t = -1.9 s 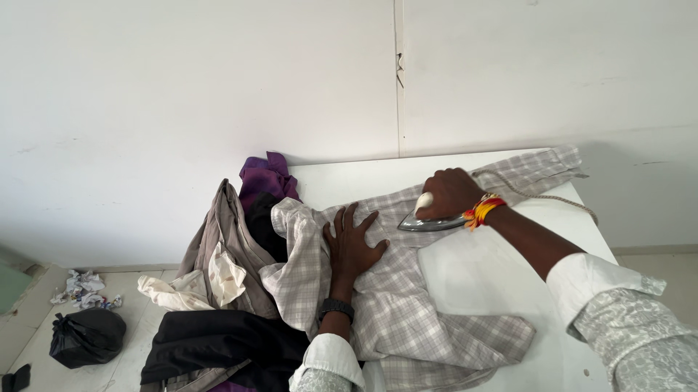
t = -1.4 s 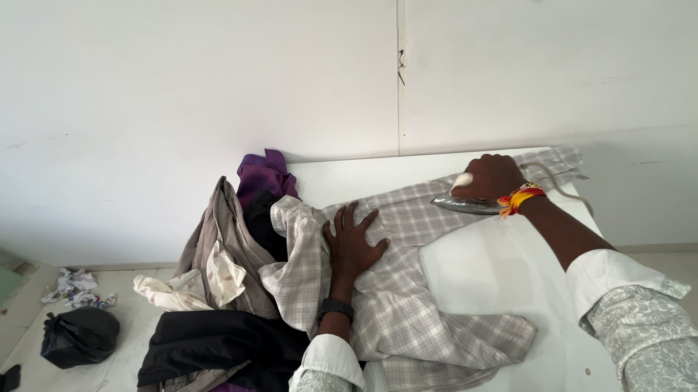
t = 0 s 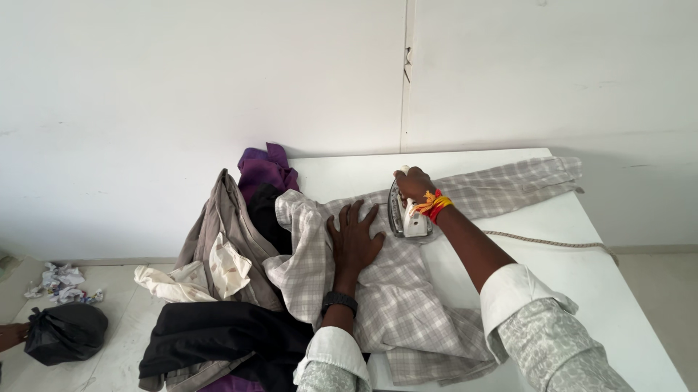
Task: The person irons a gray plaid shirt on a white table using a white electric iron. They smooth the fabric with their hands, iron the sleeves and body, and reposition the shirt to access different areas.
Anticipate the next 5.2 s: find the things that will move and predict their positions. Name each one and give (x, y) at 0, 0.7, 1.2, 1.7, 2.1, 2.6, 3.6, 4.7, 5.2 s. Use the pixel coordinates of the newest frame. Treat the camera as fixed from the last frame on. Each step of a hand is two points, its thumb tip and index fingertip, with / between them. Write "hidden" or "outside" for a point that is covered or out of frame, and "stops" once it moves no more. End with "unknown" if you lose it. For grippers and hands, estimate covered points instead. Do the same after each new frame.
white electric iron: (409, 209) (434, 197) (422, 221) (435, 206) (466, 192) (475, 198) (455, 207) (511, 188) (540, 257)
left hand: (383, 236)/(375, 207) (384, 240)/(378, 207) (390, 240)/(377, 202) (390, 238)/(376, 201) (392, 239)/(376, 203) (389, 241)/(376, 203) (393, 243)/(385, 210) (398, 245)/(386, 210) (393, 239)/(384, 205)
right hand: (396, 173)/(403, 190) (425, 157)/(429, 173) (401, 188)/(414, 205) (421, 170)/(431, 182) (455, 157)/(463, 166) (451, 185)/(460, 179) (435, 204)/(451, 192) (495, 167)/(513, 175) (515, 226)/(542, 237)

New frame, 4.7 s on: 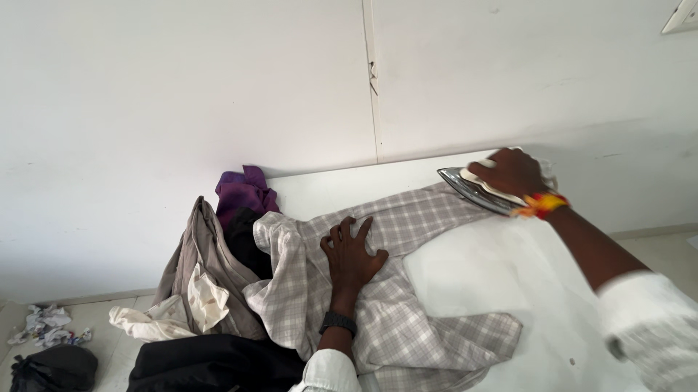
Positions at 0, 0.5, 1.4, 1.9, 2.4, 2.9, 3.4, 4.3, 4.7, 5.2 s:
white electric iron: (487, 188) (523, 253) (529, 247) stops
gray plaid shirt: (371, 286) (371, 286) (368, 269) (372, 260) (370, 262) (369, 264) (372, 270) (366, 271) stops
left hand: (382, 255)/(367, 222) (377, 250)/(365, 216) (380, 253)/(367, 216) (410, 219)/(406, 205) (403, 216)/(401, 215) (383, 212)/(377, 199) (391, 223)/(378, 204) (403, 243)/(379, 210) (393, 255)/(355, 211) (415, 240)/(418, 215)
right hand: (469, 169)/(488, 176) (493, 226)/(521, 234) (514, 148)/(513, 151) (524, 169)/(515, 163) (531, 165)/(530, 162) (502, 155)/(500, 150) (492, 156)/(494, 149) (482, 192)/(478, 156) (493, 186)/(490, 150) (480, 178)/(466, 157)

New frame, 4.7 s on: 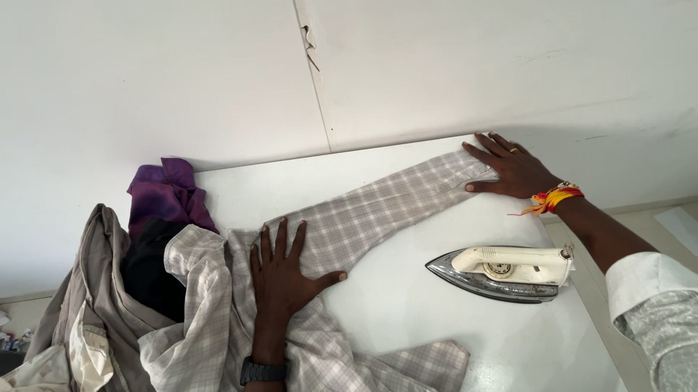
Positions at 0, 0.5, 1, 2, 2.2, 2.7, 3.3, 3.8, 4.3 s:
white electric iron: (502, 272) (502, 272) (502, 272) (415, 213) (390, 230) (398, 225) (418, 224) (449, 220) (464, 224)
gray plaid shirt: (311, 294) (311, 297) (319, 298) (326, 301) stops
left hand: (345, 278)/(302, 223) (369, 267)/(374, 236) (372, 276)/(389, 257) (373, 281)/(388, 272) (370, 284)/(380, 280) (369, 262)/(344, 228) stops
right hand: (468, 192)/(467, 145) (453, 183)/(438, 156) (471, 176)/(472, 157) (384, 214)/(418, 199) (362, 229)/(389, 209) (369, 223)/(398, 212) (384, 211)/(417, 202) (415, 206)/(448, 201) (432, 203)/(466, 211)

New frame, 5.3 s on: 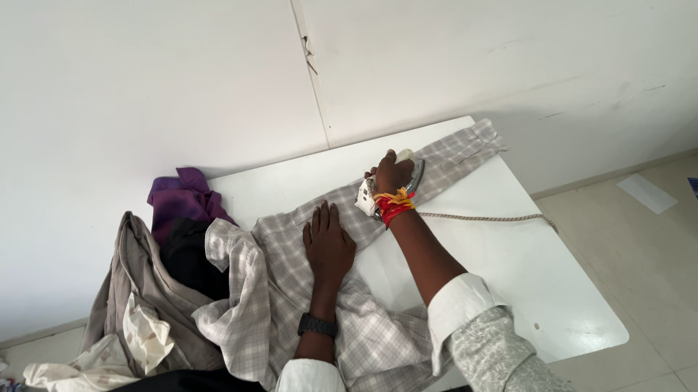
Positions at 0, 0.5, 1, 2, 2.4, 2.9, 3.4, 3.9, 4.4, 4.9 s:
white electric iron: (390, 185) (404, 182) (395, 182) (462, 171) (460, 163) (390, 202) (408, 199) (402, 207) (399, 200) (387, 192)
left hand: (340, 230)/(330, 205) (339, 233)/(329, 207) (340, 232)/(329, 206) (339, 232)/(329, 207) (379, 242)/(328, 207) (379, 247)/(324, 209) (380, 248)/(327, 211) (375, 243)/(328, 209) stops
right hand: (391, 152)/(390, 161) (405, 149)/(405, 161) (395, 148)/(399, 160) (474, 139)/(469, 151) (443, 138)/(454, 158) (368, 206)/(385, 189) (389, 205)/(400, 184) (388, 214)/(397, 192) (383, 206)/(396, 185) (365, 193)/(382, 172)

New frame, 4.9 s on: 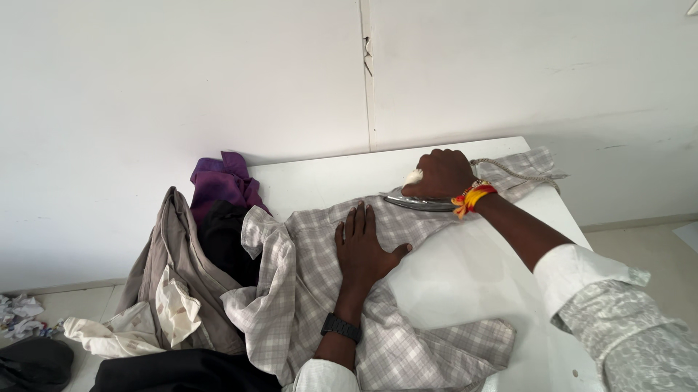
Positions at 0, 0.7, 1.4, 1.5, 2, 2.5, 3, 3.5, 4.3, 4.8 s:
white electric iron: (428, 196) (448, 177) (514, 255) (522, 254) stops
gray plaid shirt: (363, 275) (363, 275) (363, 275) (363, 275) (349, 273) (343, 271) (340, 272) (341, 271) (341, 262) (348, 261)
left hand: (410, 248)/(367, 207) (410, 245)/(366, 206) (407, 243)/(366, 204) (405, 245)/(365, 204) (391, 233)/(374, 200) (368, 231)/(348, 200) (368, 231)/(347, 199) (421, 208)/(421, 190) (474, 193)/(477, 179) (471, 197)/(480, 178)
right hand: (407, 195)/(427, 175) (422, 169)/(450, 157) (492, 255)/(508, 242) (498, 232)/(517, 231) (535, 164)/(542, 153) (523, 170)/(515, 159) (513, 158)/(511, 158) (520, 158)/(520, 158) (520, 157)/(522, 153) (516, 158)/(515, 156)

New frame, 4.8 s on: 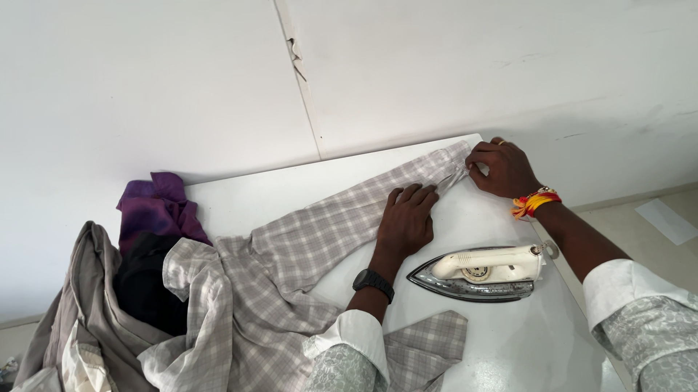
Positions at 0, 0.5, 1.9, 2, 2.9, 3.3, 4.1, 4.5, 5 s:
white electric iron: (479, 274) (479, 274) (475, 252) (451, 217) (388, 198) (435, 180) (370, 200) (406, 189) (423, 177)
left hand: (426, 216)/(435, 195) (429, 220)/(430, 194) (359, 252)/(343, 218) (362, 254)/(336, 213) (364, 258)/(315, 211) (365, 257)/(316, 211) (363, 258)/(325, 208) stops
right hand: (473, 170)/(471, 167) (442, 176)/(429, 152) (453, 246)/(471, 243) (424, 207)/(459, 210) (362, 195)/(393, 180) (405, 164)/(440, 161) (373, 159)/(373, 170) (416, 152)/(411, 160) (429, 141)/(426, 148)

